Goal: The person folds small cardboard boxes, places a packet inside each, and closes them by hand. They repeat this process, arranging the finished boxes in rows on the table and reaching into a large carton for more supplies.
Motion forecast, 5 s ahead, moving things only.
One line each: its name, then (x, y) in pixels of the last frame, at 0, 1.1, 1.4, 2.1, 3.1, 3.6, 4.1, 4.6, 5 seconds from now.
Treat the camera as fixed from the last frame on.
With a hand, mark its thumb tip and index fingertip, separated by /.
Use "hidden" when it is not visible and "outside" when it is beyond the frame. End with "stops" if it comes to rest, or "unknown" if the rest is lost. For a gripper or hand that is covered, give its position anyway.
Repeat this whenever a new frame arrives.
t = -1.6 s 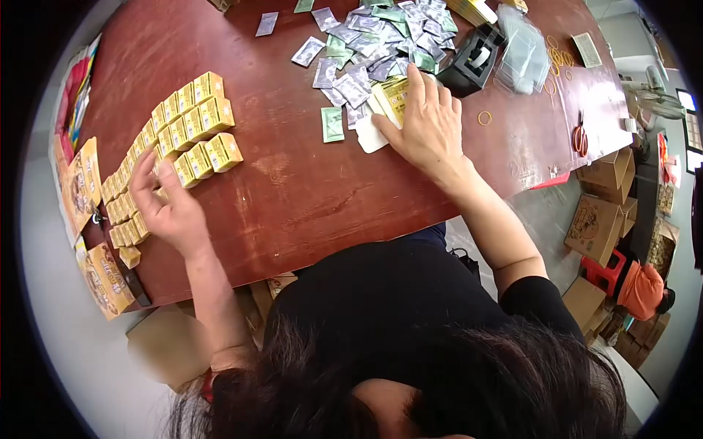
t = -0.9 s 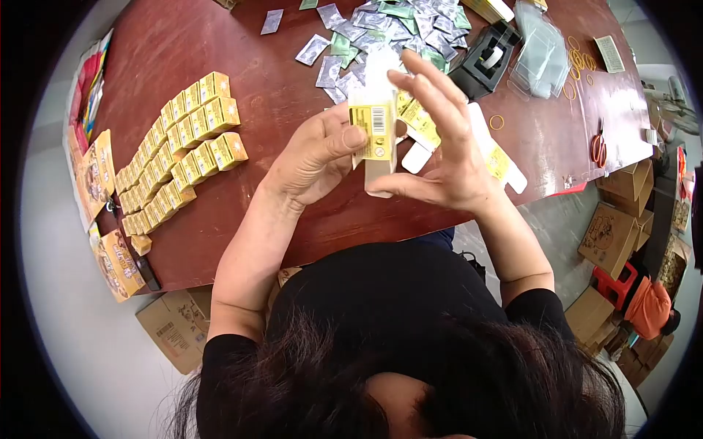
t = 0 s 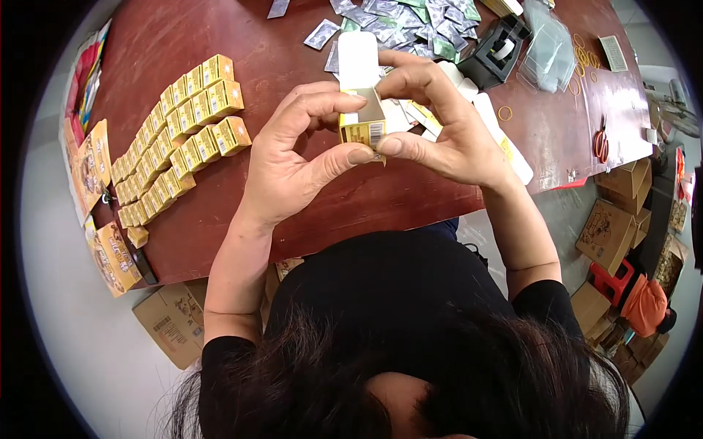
small yellow cardboard box: (362, 119) (319, 128) (313, 136) (258, 144) (311, 126) (323, 147) (320, 137) (295, 157) (228, 211)
green foil packet: hidden hidden hidden (336, 117) (305, 122) hidden hidden hidden hidden
left hand: (367, 158)/(358, 108) (321, 155)/(295, 98) (316, 154)/(290, 103) (259, 158)/(236, 114) (321, 153)/(279, 107) (332, 171)/(311, 125) (321, 162)/(281, 104) (299, 178)/(261, 114) (239, 238)/(221, 191)
right hand: (376, 156)/(374, 93) (335, 129)/(331, 103) (324, 118)/(321, 97) (345, 122)/(329, 100) (322, 162)/(310, 78) (336, 164)/(319, 108) (306, 137)/(314, 99) (294, 122)/(294, 110) (260, 228)/(212, 193)

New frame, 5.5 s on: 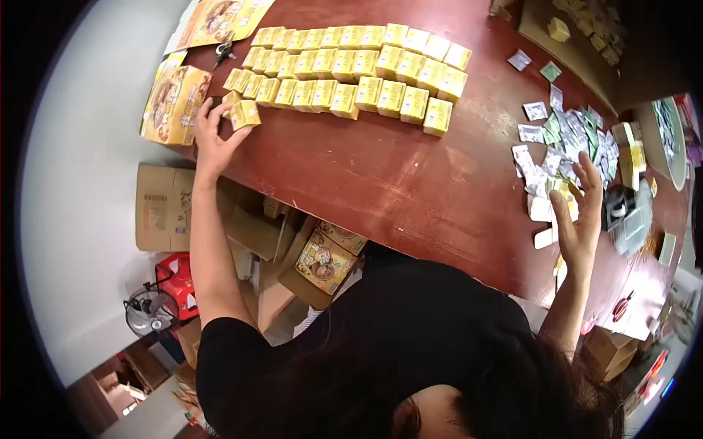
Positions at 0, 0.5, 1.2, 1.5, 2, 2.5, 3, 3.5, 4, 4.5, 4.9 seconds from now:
small yellow cardboard box: (244, 114) (267, 84) (252, 108) stops
small yellow cardboard box: hidden (561, 210) (567, 213) (571, 214) (547, 209) (554, 209) (552, 215) (543, 205) (545, 198) (545, 189) (545, 184)
left hand: (245, 128)/(229, 104) (305, 82)/(291, 51) (551, 240)/(556, 203) (550, 235)/(573, 183) (543, 225)/(562, 197) (539, 211)/(570, 183) (541, 226)/(549, 175) (529, 218)/(543, 187) (534, 202)/(545, 173) (540, 192)/(536, 148) (540, 189)/(535, 145)
right hand: (555, 192)/(584, 157) (540, 222)/(578, 202) (542, 263)/(599, 183) (550, 241)/(591, 180) (556, 213)/(562, 189) (580, 202)/(576, 172) (573, 213)/(570, 175) (540, 232)/(550, 184) (548, 214)/(553, 175) (553, 187)/(558, 169) (550, 192)/(558, 180)

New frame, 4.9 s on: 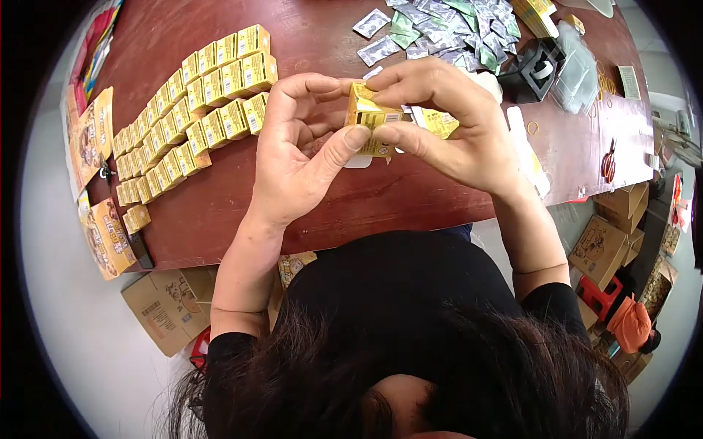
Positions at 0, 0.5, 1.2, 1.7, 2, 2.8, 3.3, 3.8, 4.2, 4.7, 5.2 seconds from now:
small yellow cardboard box: (371, 121) (315, 119) (346, 90) (366, 108) (382, 136) (384, 137) (365, 136) (345, 141) (302, 173) (144, 216) (144, 215)
silver foil packet: hidden (379, 80) (383, 41) (381, 111) hidden hidden hidden hidden hidden hidden hidden
left hand: (367, 132)/(334, 82) (313, 129)/(301, 119) (353, 128)/(318, 73) (387, 145)/(336, 82) (389, 167)/(376, 110) (386, 179)/(345, 89) (364, 180)/(310, 86) (335, 181)/(307, 119) (285, 217)/(255, 172) (148, 226)/(129, 212) (163, 175)/(122, 164)
right hand: (383, 127)/(385, 102) (379, 92)/(373, 59) (389, 66)/(382, 49) (396, 139)/(393, 81) (408, 150)/(398, 113) (396, 141)/(389, 131) (353, 146)/(350, 109) (350, 156)/(333, 110) (298, 233)/(260, 161) (432, 110)/(447, 41) (431, 116)/(460, 61)

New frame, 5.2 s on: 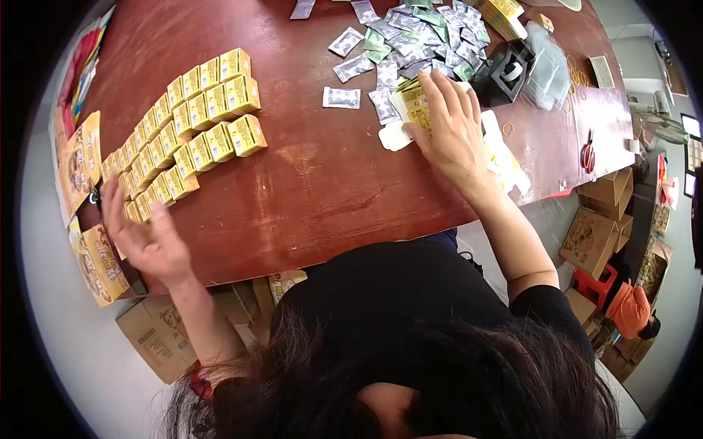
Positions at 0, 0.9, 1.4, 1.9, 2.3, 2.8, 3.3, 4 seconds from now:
small yellow cardboard box: (415, 108) (387, 129) (387, 125) (389, 145) (386, 150) (368, 155) (322, 206) (286, 181)
silver foil packet: (342, 98) (342, 98) (342, 98) (342, 98) (342, 98) (342, 98) (337, 102) (330, 108)
left hand: (155, 197)/(116, 185) (396, 146)/(396, 99) (396, 176)/(364, 88) (392, 176)/(375, 125) (387, 166)/(355, 115) (367, 164)/(334, 117) (301, 153)/(289, 127) (301, 202)/(270, 155)
right hand: (407, 127)/(431, 72) (401, 195)/(452, 65) (400, 168)/(408, 76) (399, 163)/(405, 129) (385, 166)/(390, 129) (378, 160)/(375, 147) (318, 128)/(308, 104) (338, 112)/(340, 94)

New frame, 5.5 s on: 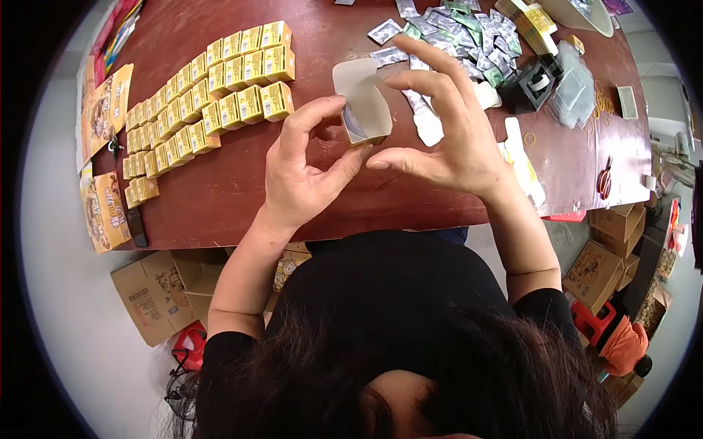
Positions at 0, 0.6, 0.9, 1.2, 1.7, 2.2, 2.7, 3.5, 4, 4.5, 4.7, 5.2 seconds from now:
small yellow cardboard box: (366, 115) (382, 130) (383, 134) (375, 131) (321, 153) (178, 196) (155, 186) stops
small yellow cardboard box: (453, 95) (453, 95) (453, 95) (453, 95) (453, 95) (453, 95) (451, 96) (439, 102) (435, 105) (412, 113) (406, 117) (404, 115)
left hand: (366, 153)/(340, 103) (380, 158)/(343, 88) (378, 159)/(338, 82) (370, 155)/(344, 84) (324, 189)/(302, 126) (173, 217)/(157, 194) (161, 170)/(139, 144) (428, 116)/(425, 89) (429, 135)/(423, 85) (401, 139)/(400, 87) (404, 145)/(392, 87) (401, 127)/(375, 75)
right hand: (376, 157)/(383, 87) (382, 172)/(392, 122) (407, 152)/(412, 88) (371, 120)/(380, 98) (339, 179)/(304, 126) (281, 171)/(252, 119) (434, 109)/(482, 72) (430, 170)/(466, 53) (435, 130)/(430, 87) (425, 123)/(418, 83) (416, 136)/(415, 93) (408, 95)/(404, 81)

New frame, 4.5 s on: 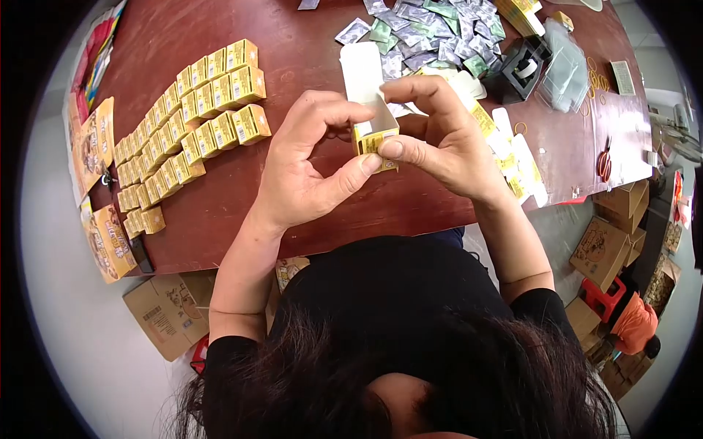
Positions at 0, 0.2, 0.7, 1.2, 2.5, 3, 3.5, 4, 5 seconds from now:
small yellow cardboard box: (375, 134) (369, 140) (365, 139) (346, 134) (312, 123) (309, 126) (327, 142) (325, 135) (157, 228)
silver foil packet: (357, 59) (357, 59) (357, 59) (357, 59) (326, 108) (322, 103) (337, 121) hidden hidden
left hand: (369, 161)/(360, 106) (370, 170)/(351, 108) (364, 151)/(333, 95) (348, 143)/(323, 96) (331, 152)/(296, 98) (330, 158)/(260, 91) (339, 164)/(314, 120) (340, 156)/(281, 77) (155, 229)/(147, 218)
right hand: (388, 145)/(379, 99) (382, 158)/(377, 110) (367, 117)/(363, 99) (363, 133)/(359, 118) (348, 126)/(336, 66) (346, 152)/(325, 87) (348, 151)/(335, 111) (338, 121)/(335, 92) (516, 145)/(537, 111)

